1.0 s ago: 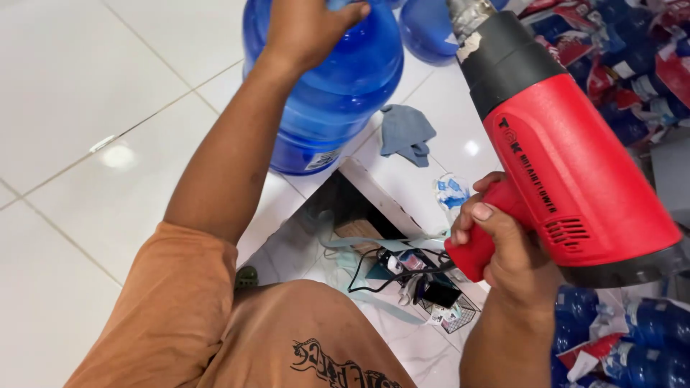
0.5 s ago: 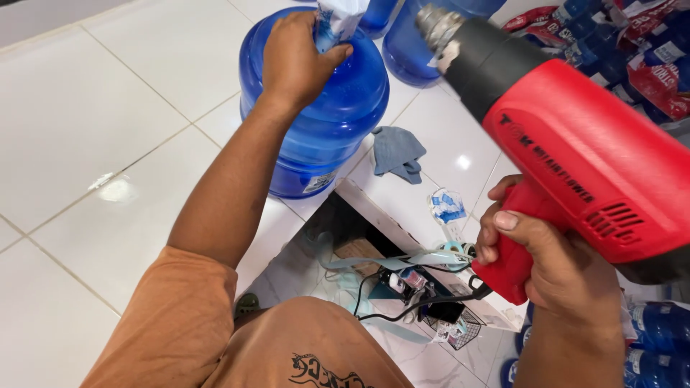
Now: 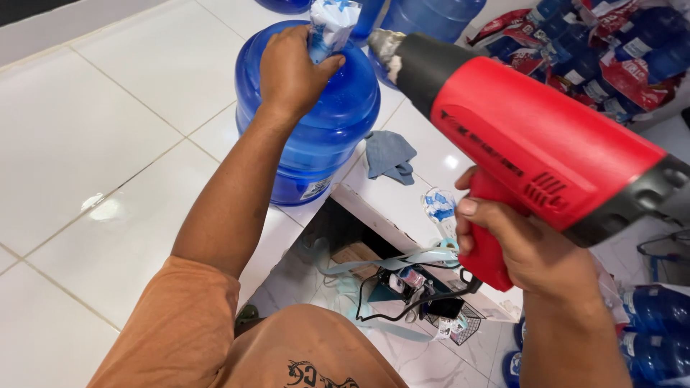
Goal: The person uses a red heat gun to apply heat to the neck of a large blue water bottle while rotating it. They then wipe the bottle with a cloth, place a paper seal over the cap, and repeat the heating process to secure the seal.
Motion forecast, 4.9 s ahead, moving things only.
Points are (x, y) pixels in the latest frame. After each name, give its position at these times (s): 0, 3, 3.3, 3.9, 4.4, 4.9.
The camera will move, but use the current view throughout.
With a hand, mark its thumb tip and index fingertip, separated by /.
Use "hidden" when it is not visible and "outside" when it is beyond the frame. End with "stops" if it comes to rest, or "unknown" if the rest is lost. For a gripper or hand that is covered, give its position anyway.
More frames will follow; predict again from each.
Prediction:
red heat gun: (523, 140) (506, 185) (507, 172) (565, 92) (577, 112) (523, 127)
large blue water bottle: (308, 113) hidden (314, 109) (347, 92) (350, 101) (327, 105)
right hand: (466, 202)/(463, 187) (457, 236)/(459, 218) (459, 222)/(460, 205) (507, 158)/(504, 145) (501, 178)/(495, 164) (467, 186)/(466, 173)

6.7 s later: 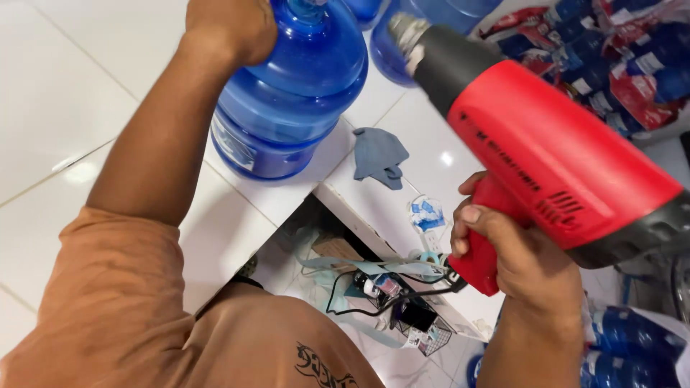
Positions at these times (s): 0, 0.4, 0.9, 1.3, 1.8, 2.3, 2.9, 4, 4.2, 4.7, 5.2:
red heat gun: (539, 151) (526, 136) (501, 128) (504, 137) (526, 97) (525, 134) (569, 137) (536, 125) (546, 88) (562, 141) (476, 147)
large blue water bottle: (291, 86) (282, 87) (297, 80) (305, 80) (315, 64) (311, 75) (305, 89) (302, 99) (300, 88) (295, 86) (306, 82)
left hand: (256, 11)/(257, 24) (301, 131)/(252, 34) (360, 116)/(317, 54) (325, 124)/(300, 29) (363, 114)/(341, 29) unknown
right hand: (468, 209)/(466, 191) (462, 204)/(455, 185) (448, 191)/(444, 172) (452, 197)/(451, 180) (463, 167)/(460, 153) (461, 197)/(459, 179) (483, 197)/(481, 175) (482, 145)/(478, 135) (473, 140)/(469, 127) (467, 206)/(471, 186) (405, 195)/(411, 181)

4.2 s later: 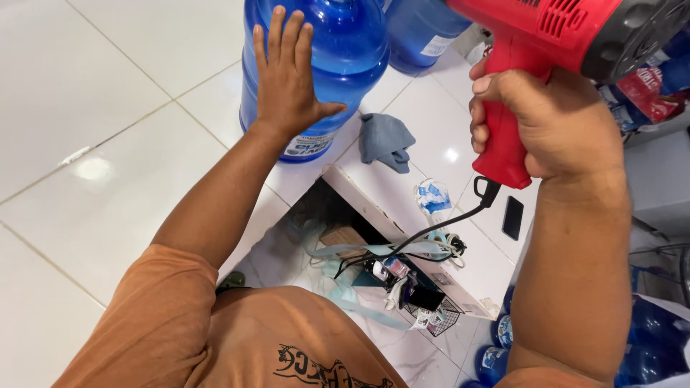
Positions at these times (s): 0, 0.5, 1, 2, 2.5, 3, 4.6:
red heat gun: (544, 32) (559, 79) (483, 94) (499, 108) (509, 122) (477, 85) (528, 95)
large blue water bottle: (318, 63) (314, 60) (322, 59) (343, 54) (340, 59) (317, 55) hidden
left hand: (349, 107)/(311, 23) (332, 117)/(313, 29) (369, 104)/(356, 32) (380, 74)/(377, 28) (320, 1)/outside (327, 98)/outside unknown
right hand: (481, 86)/(477, 76) (476, 145)/(479, 131) (420, 143)/(425, 132) (436, 152)/(440, 145) (443, 170)/(449, 154) (421, 143)/(422, 134) (453, 151)/(458, 137)

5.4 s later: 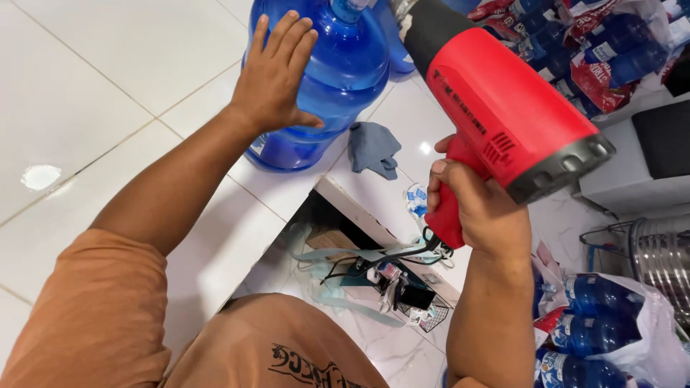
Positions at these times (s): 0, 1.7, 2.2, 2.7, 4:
red heat gun: (496, 105) (512, 140) (514, 135) (573, 129) (556, 147)
large blue water bottle: (318, 81) (354, 75) (347, 79) (340, 83) hidden
left hand: (320, 127)/(315, 31) (371, 84)/(384, 48) unknown
right hand: (440, 163)/(439, 150) (458, 168)/(459, 160) (450, 157)/(452, 149) (481, 160)/(481, 151) (443, 169)/(446, 158)

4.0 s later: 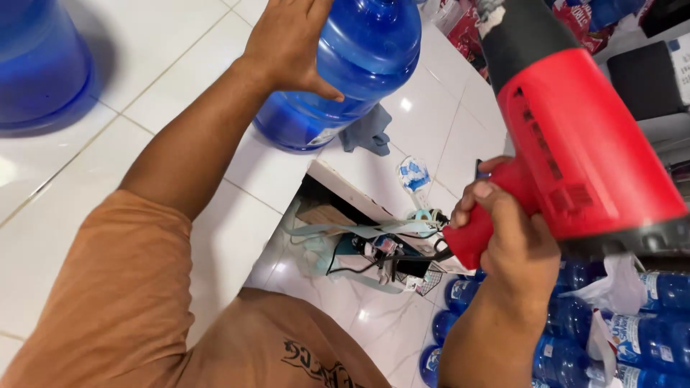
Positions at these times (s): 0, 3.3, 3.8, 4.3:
red heat gun: (571, 140) (517, 206) (525, 235) (525, 235)
right hand: (477, 190)/(477, 175) (454, 229)/(479, 231) (431, 327)/(423, 335) (389, 310)/(397, 297)

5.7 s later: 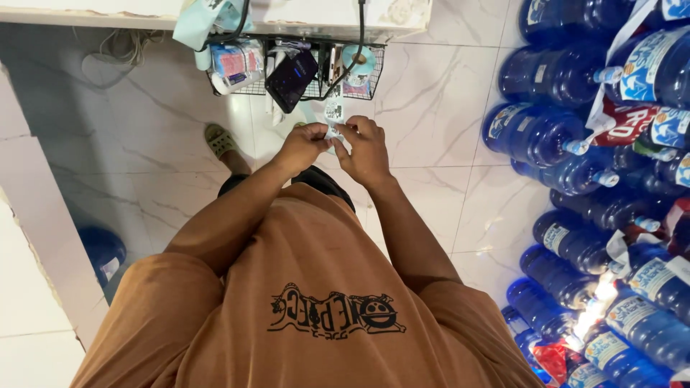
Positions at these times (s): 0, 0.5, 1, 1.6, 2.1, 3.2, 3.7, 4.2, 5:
round white seal sticker: (333, 130) (334, 114) (351, 84) hidden hidden hidden hidden hidden hidden
light blue sticker strip: (334, 113) (333, 106) (318, 114) hidden hidden hidden hidden hidden hidden
left hand: (332, 141)/(333, 130) (331, 135)/(334, 127) (294, 144)/(300, 127) unknown
right hand: (334, 140)/(338, 128) (341, 127)/(339, 120) (362, 96)/(362, 82) unknown

